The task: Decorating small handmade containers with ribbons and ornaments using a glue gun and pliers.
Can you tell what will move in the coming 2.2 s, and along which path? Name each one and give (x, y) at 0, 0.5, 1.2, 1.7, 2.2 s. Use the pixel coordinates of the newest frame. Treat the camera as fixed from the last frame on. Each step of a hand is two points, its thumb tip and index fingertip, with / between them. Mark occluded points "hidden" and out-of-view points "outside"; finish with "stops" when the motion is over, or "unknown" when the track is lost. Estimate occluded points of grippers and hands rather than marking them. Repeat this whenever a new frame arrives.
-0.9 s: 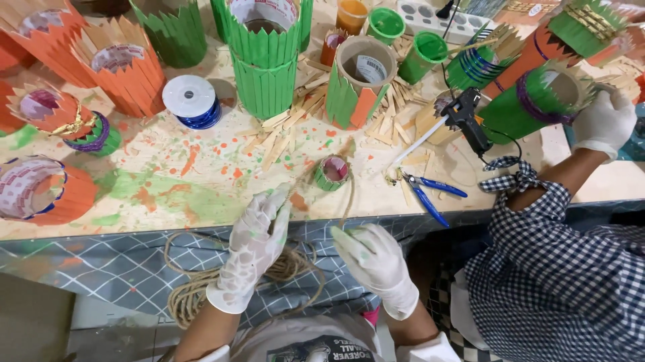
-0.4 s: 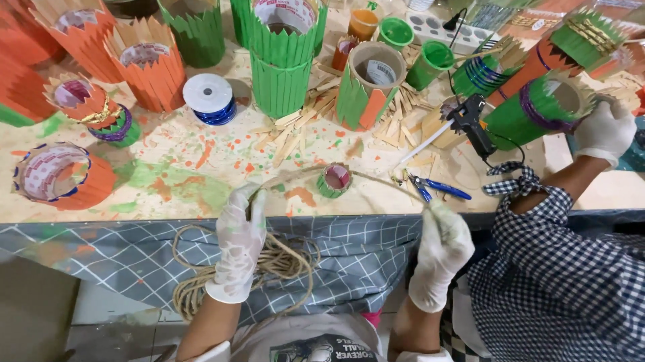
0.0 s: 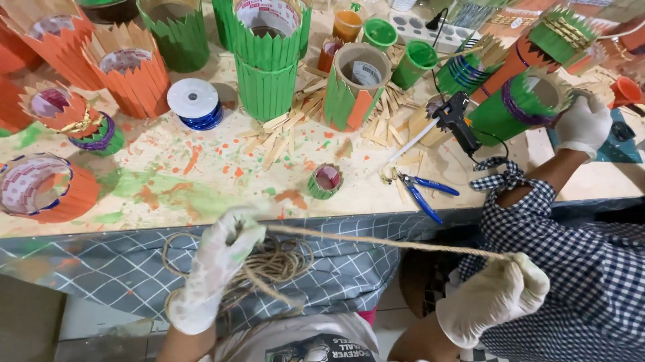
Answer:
length of jute rope: (373, 241) (324, 267) (288, 274) (302, 291) (326, 254)
left hand: (263, 239)/(270, 224) (158, 288)/(180, 273) (261, 305)/(269, 297) (280, 305)/(290, 295) (298, 258)/(297, 240)
right hand: (513, 258)/(523, 261) (493, 257)/(500, 255) (288, 298)/(290, 267) (314, 290)/(305, 284) (356, 254)/(355, 235)

